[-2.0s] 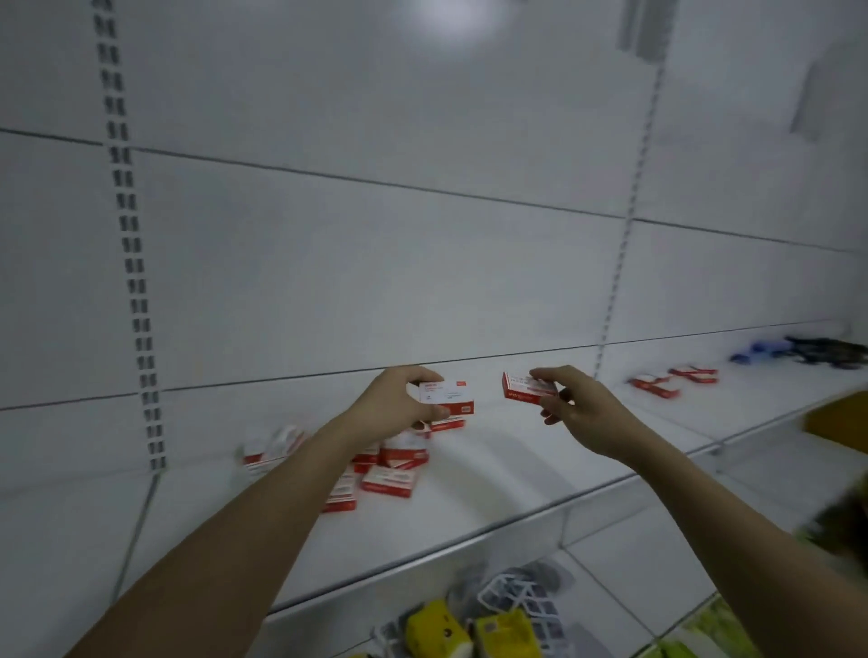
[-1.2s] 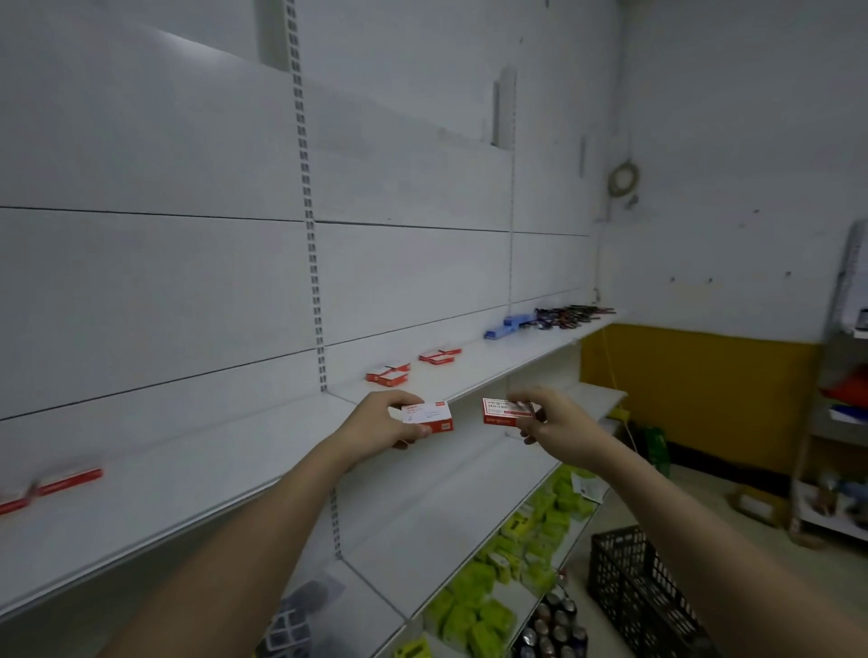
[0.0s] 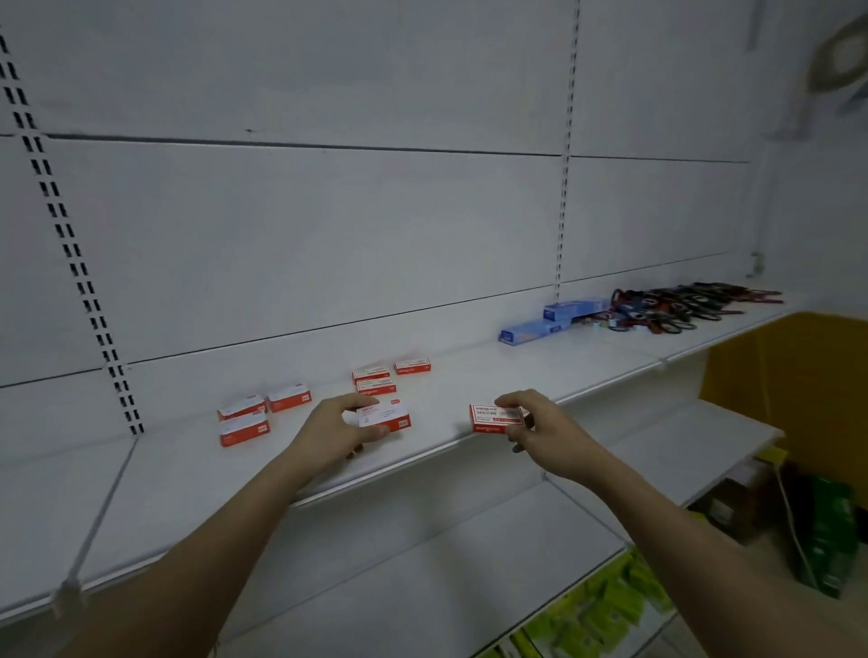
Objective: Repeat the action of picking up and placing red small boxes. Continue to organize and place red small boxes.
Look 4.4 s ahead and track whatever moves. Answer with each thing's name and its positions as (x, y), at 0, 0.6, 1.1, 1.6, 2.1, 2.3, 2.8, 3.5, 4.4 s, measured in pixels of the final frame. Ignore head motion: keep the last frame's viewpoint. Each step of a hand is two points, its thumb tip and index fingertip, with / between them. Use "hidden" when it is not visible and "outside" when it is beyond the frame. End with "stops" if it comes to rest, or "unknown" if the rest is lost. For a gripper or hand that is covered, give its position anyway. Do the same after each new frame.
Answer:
small red box with plain white top: (384, 417) (334, 400) (333, 408) (319, 408) (327, 404) (323, 405) (323, 405) hidden hidden
small red staple box with printed label: (495, 418) (437, 381) (416, 384) (405, 387) (403, 382) (417, 373) (417, 373) hidden hidden
left hand: (387, 426)/(377, 399) (344, 403)/(319, 385) (337, 409)/(338, 393) (319, 408)/(321, 395) (335, 404)/(326, 391) (328, 406)/(303, 408) (35, 574)/outside unknown
right hand: (511, 423)/(499, 401) (442, 377)/(435, 367) (432, 377)/(422, 370) (434, 375)/(419, 371) (436, 356)/(429, 357) (393, 376)/(405, 386) (130, 520)/(166, 521) unknown

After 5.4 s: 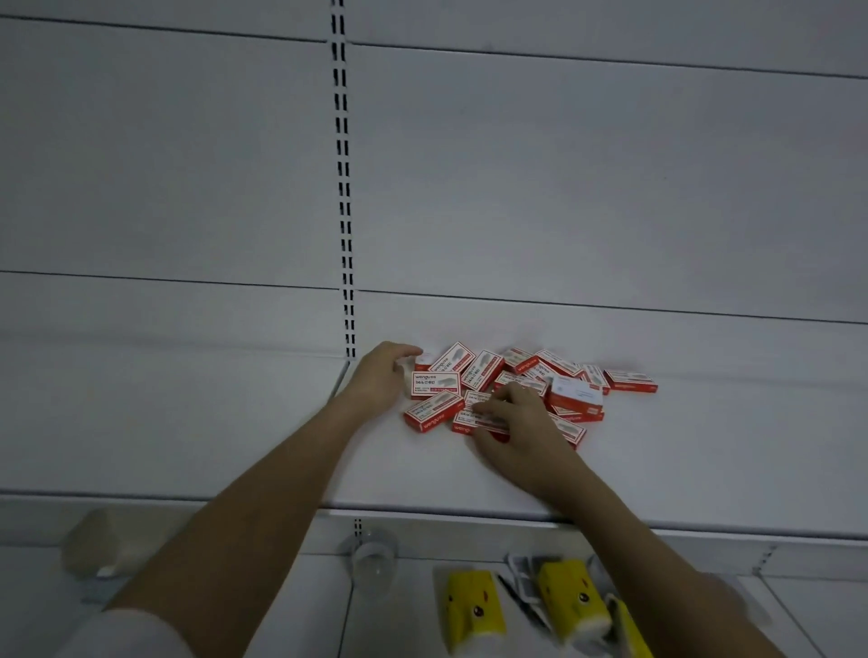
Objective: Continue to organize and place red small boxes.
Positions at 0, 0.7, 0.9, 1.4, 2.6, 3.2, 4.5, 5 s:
small red box with plain white top: hidden (385, 375) (372, 382) (377, 391) (384, 395) (631, 486) outside outside
small red staple box with printed label: (477, 422) (477, 422) (480, 422) (468, 426) (487, 401) outside outside outside
left hand: (392, 363)/(415, 348) (385, 382)/(376, 373) (373, 391)/(364, 365) (379, 414)/(374, 373) (386, 426)/(382, 381) (629, 538)/(630, 464) outside outside
right hand: (473, 424)/(470, 399) (491, 403)/(493, 399) (469, 427)/(481, 402) (464, 434)/(468, 400) (493, 418)/(496, 379) outside outside outside

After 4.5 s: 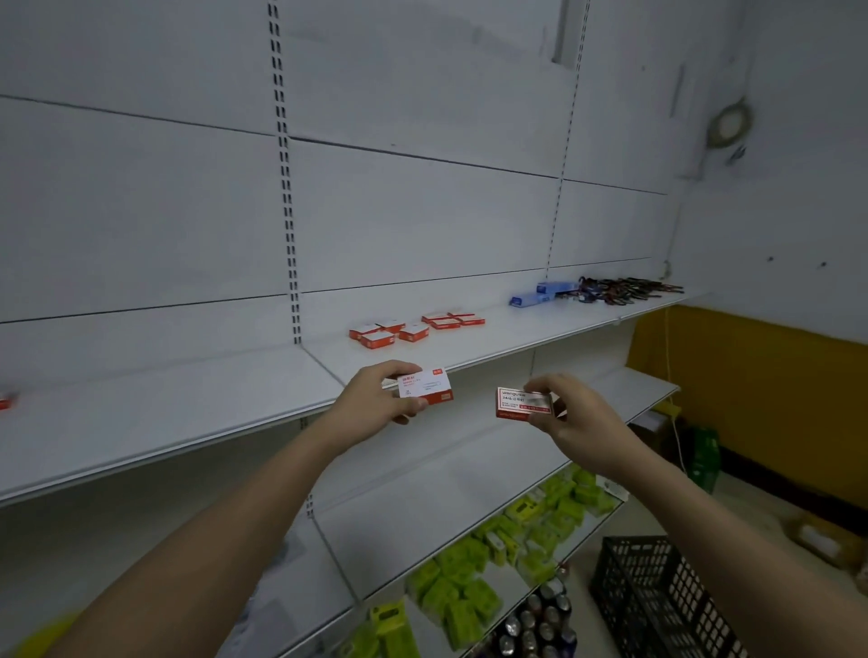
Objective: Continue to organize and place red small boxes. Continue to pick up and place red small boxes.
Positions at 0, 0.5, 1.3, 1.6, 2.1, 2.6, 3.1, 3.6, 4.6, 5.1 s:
small red box with plain white top: (425, 387) (448, 346) (423, 344) (400, 347) (396, 348) (404, 344) (404, 345) (404, 345) hidden hidden
small red staple box with printed label: (522, 403) (519, 345) (478, 333) (464, 332) (451, 335) (455, 331) (456, 330) (456, 330) hidden hidden
left hand: (422, 404)/(421, 370) (454, 354)/(445, 332) (436, 349)/(418, 335) (413, 348)/(391, 338) (404, 346)/(396, 339) (409, 338)/(391, 331) (419, 349)/(399, 363) (250, 454)/(219, 485) outside outside
right hand: (531, 414)/(524, 389) (526, 347)/(521, 333) (495, 330)/(488, 320) (480, 328)/(473, 321) (466, 328)/(460, 321) (479, 317)/(474, 312) (469, 339)/(468, 348) (314, 430)/(337, 427) outside outside

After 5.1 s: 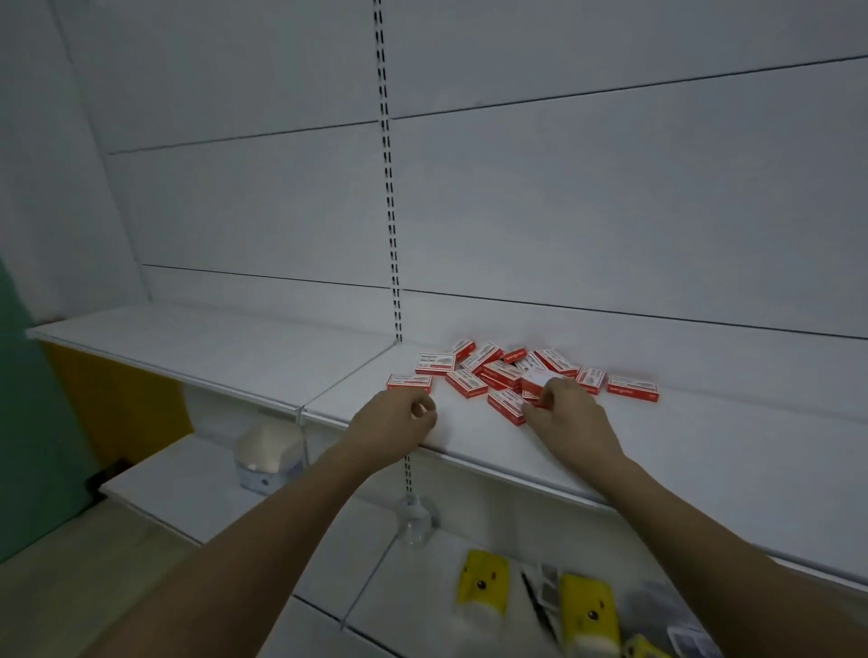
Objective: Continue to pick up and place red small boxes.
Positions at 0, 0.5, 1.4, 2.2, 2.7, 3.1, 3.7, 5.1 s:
small red box with plain white top: (541, 383) (541, 383) (545, 384) (534, 361) (581, 391) (775, 493) hidden hidden
small red staple box with printed label: (507, 404) (505, 403) (609, 392) (611, 389) (722, 436) outside hidden hidden
left hand: (434, 410)/(435, 408) (448, 389)/(456, 388) (546, 398)/(549, 366) (536, 381)/(536, 342) (588, 419)/(597, 377) (784, 532)/(792, 457) unknown
right hand: (522, 403)/(537, 404) (489, 401)/(515, 388) (606, 401)/(611, 377) (612, 402)/(618, 374) (716, 451)/(728, 411) outside unknown

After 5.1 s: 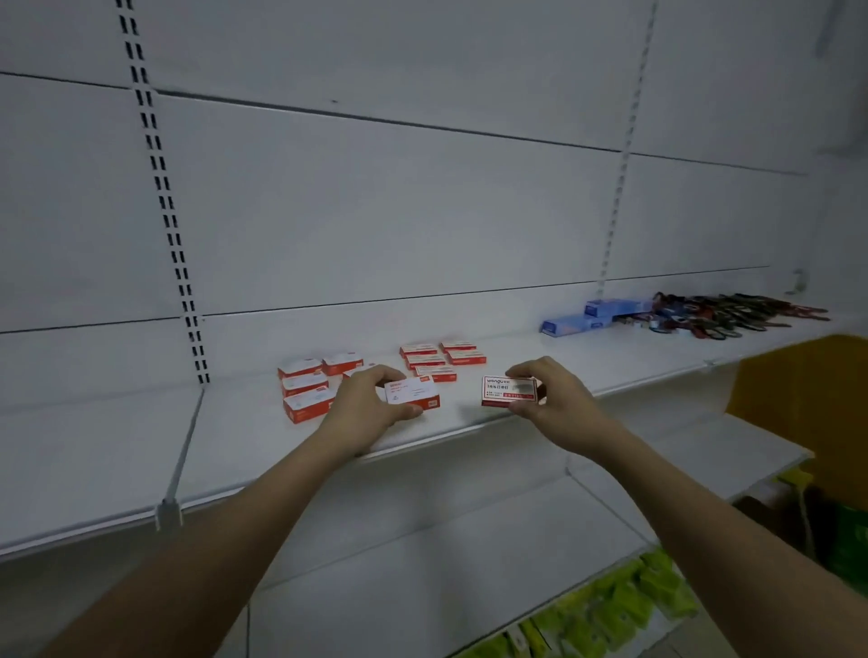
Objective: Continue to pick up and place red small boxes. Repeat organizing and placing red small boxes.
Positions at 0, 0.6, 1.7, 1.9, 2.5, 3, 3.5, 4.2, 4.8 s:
small red box with plain white top: (412, 393) (447, 370) (427, 374) (429, 374) (429, 390) (430, 409) hidden hidden hidden
small red staple box with printed label: (509, 392) (492, 364) (476, 368) (478, 367) (481, 369) (481, 369) hidden hidden hidden
left hand: (421, 408)/(407, 376) (422, 391)/(395, 370) (395, 388)/(385, 373) (397, 389)/(387, 371) (379, 410)/(351, 426) outside unknown
right hand: (510, 400)/(508, 370) (497, 371)/(489, 352) (489, 371)/(475, 362) (490, 372)/(476, 364) (424, 405)/(421, 413) (39, 592)/(74, 602) unknown

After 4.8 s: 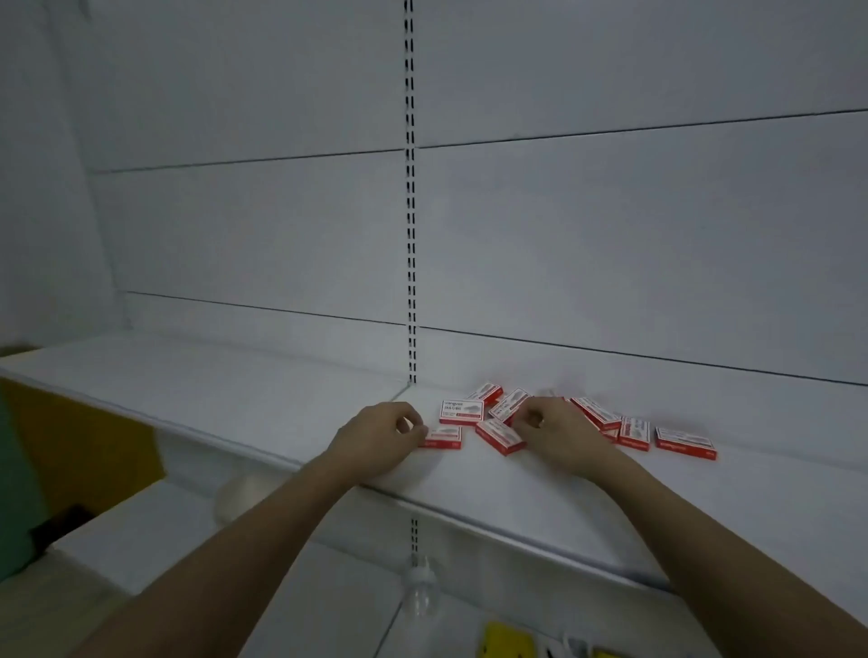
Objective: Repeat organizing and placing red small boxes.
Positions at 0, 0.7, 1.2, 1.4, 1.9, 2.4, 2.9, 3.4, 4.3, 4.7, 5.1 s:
small red box with plain white top: hidden (504, 391) (512, 392) (502, 394) (494, 374) (502, 372) (500, 367) (497, 361) (532, 362) (806, 508) hidden
small red staple box with printed label: hidden (540, 387) (548, 397) (539, 388) (539, 380) (538, 365) (523, 374) (522, 366) (618, 400) outside hidden
left hand: (428, 425)/(424, 427) (489, 387)/(497, 375) (496, 400)/(512, 386) (497, 402)/(504, 396) (491, 391)/(497, 362) (504, 397)/(499, 365) (501, 369)/(515, 366) (499, 368)/(514, 365) (529, 387)/(532, 348) (797, 538)/(790, 465) unknown
right hand: (518, 424)/(517, 436) (526, 397)/(536, 384) (542, 410)/(542, 385) (543, 404)/(533, 377) (542, 394)/(537, 368) (523, 379)/(532, 343) (527, 369)/(537, 375) (526, 366)/(534, 347) (616, 413)/(631, 385) outside unknown

